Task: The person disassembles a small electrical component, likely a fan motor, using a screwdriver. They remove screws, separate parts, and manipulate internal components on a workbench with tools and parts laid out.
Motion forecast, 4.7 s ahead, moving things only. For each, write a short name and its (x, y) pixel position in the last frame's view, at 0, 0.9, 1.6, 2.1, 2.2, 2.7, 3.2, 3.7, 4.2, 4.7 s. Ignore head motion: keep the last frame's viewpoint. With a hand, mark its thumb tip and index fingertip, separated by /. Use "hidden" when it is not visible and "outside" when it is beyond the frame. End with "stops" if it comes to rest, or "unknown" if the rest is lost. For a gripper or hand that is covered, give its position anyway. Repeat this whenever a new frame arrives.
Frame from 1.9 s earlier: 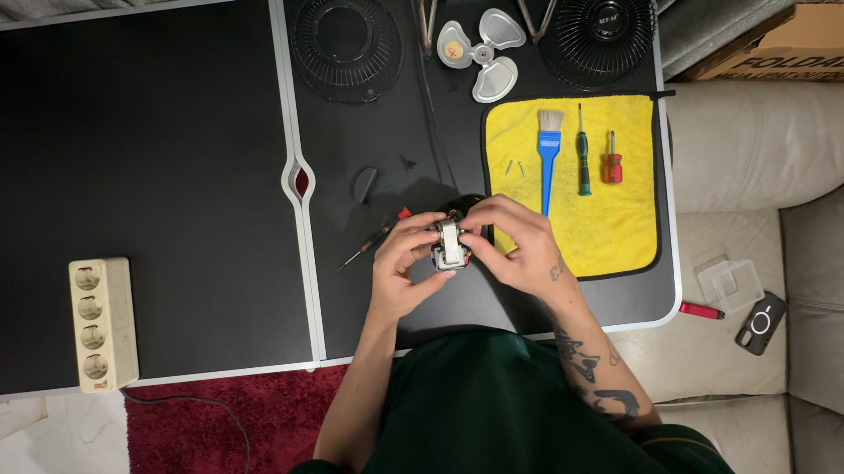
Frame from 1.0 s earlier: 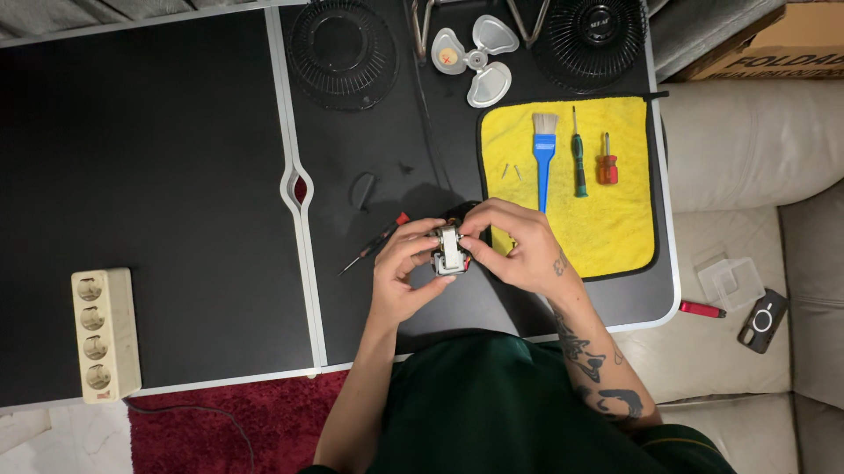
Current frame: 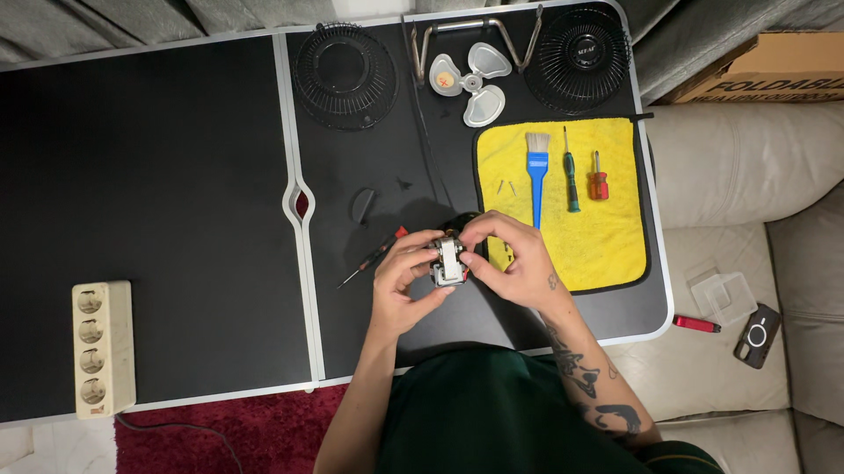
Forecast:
small metal fan motor: (448, 261) (451, 265) (447, 264) (450, 263) (450, 263) (451, 265) (444, 250) (441, 244) (441, 239) (443, 234)
black motor housing with wires: (463, 224) (463, 224) (463, 224) (463, 224) (463, 224) (463, 224) (471, 240) (468, 244) (468, 239) (460, 213)
left hand: (452, 289)/(438, 252) (453, 292)/(440, 255) (451, 290)/(437, 254) (453, 290)/(441, 253) (453, 290)/(441, 253) (454, 291)/(442, 255) (450, 277)/(419, 232) (445, 260)/(422, 229) (444, 257)/(427, 237) (442, 253)/(433, 237)
right hand: (464, 255)/(467, 241) (466, 256)/(469, 246) (464, 258)/(465, 244) (466, 258)/(469, 246) (466, 255)/(467, 245) (466, 243)/(462, 235) (452, 276)/(446, 230) (445, 269)/(450, 225) (445, 265)/(450, 219) (460, 244)/(465, 231)

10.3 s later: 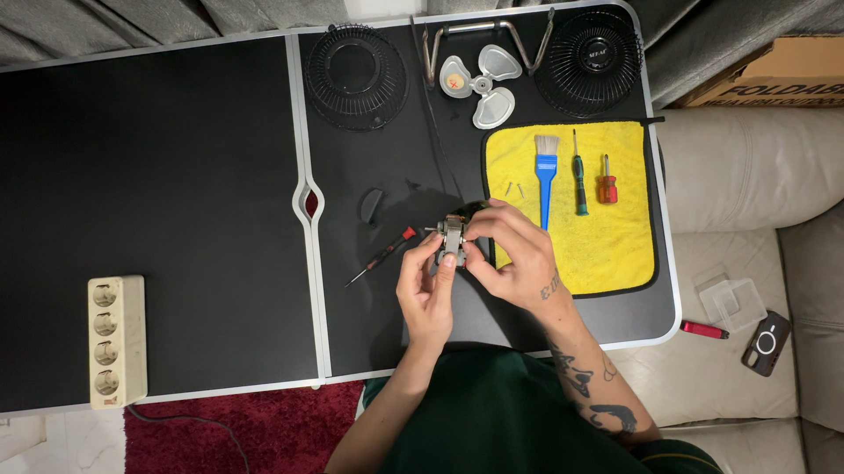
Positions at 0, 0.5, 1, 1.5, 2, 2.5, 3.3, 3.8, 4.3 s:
small metal fan motor: (451, 241) (450, 240) (451, 241) (451, 241) (441, 241) (437, 242) (439, 272) stops
black motor housing with wires: (468, 212) (468, 212) (468, 212) (468, 212) (454, 219) (442, 217) (443, 230) stops
left hand: (450, 260)/(442, 240) (450, 260)/(441, 240) (450, 260)/(441, 240) (450, 261)/(441, 242) (454, 258)/(402, 226) (433, 249)/(422, 222) (425, 268)/(429, 247) stops
right hand: (465, 244)/(472, 232) (464, 245)/(473, 232) (464, 243)/(472, 234) (466, 246)/(474, 235) (459, 269)/(456, 215) (445, 270)/(450, 222) (445, 298)/(444, 248) (441, 300)/(447, 260) (438, 299)/(444, 251)

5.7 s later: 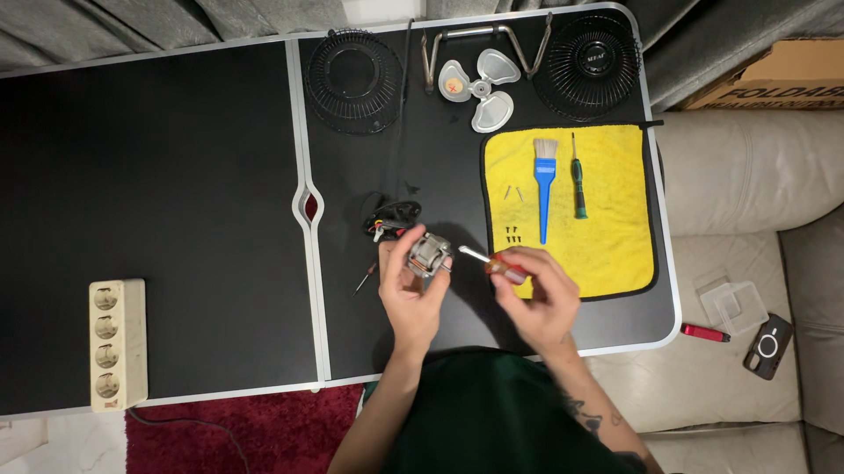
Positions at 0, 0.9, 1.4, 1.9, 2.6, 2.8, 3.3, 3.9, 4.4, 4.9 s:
stubby red screwdriver: (498, 266) (494, 271) (489, 269) (493, 275) (486, 275) (487, 275) (483, 281) (484, 277) stops
right hand: (497, 276)/(509, 255) (492, 280)/(505, 260) (494, 280)/(504, 266) (489, 299)/(500, 266) (484, 289)/(492, 261) (492, 278)/(495, 256) (483, 293)/(490, 266) (483, 290)/(491, 267) (480, 287)/(489, 257) (481, 283)/(484, 259)

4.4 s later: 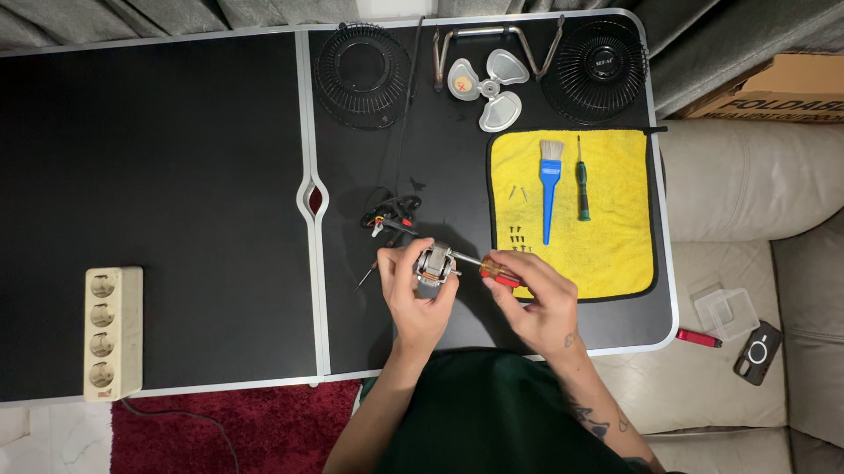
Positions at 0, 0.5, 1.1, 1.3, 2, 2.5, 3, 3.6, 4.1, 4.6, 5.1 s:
small metal fan motor: (434, 265) (435, 262) (435, 264) (432, 263) (436, 264) (435, 268) (428, 263) (437, 246) (453, 242) (451, 245) (444, 249)
stubby red screwdriver: (491, 270) (490, 269) (483, 276) (475, 284) (476, 281) (482, 286) (476, 280) (502, 261) (623, 201) stops
black motor housing with wires: (393, 213) (393, 214) (413, 223) (397, 218) (396, 213) (397, 204) (390, 207) (417, 214) (435, 209) (435, 210) (430, 216)
left hand: (447, 272)/(430, 241) (447, 269)/(430, 237) (453, 280)/(432, 242) (420, 257)/(428, 247) (432, 252)/(440, 246) (434, 259)/(439, 248) (425, 254)/(431, 245) (430, 236)/(437, 225) (450, 242)/(453, 226) (443, 240)/(454, 224) (439, 247)/(449, 222)
right hand: (485, 285)/(496, 255) (486, 280)/(490, 256) (472, 284)/(473, 261) (461, 291)/(464, 259) (464, 288)/(467, 261) (464, 299)/(467, 269) (457, 288)/(455, 267) (497, 272)/(491, 253) (620, 205)/(628, 189) (588, 207)/(607, 184) (444, 241)/(434, 195)

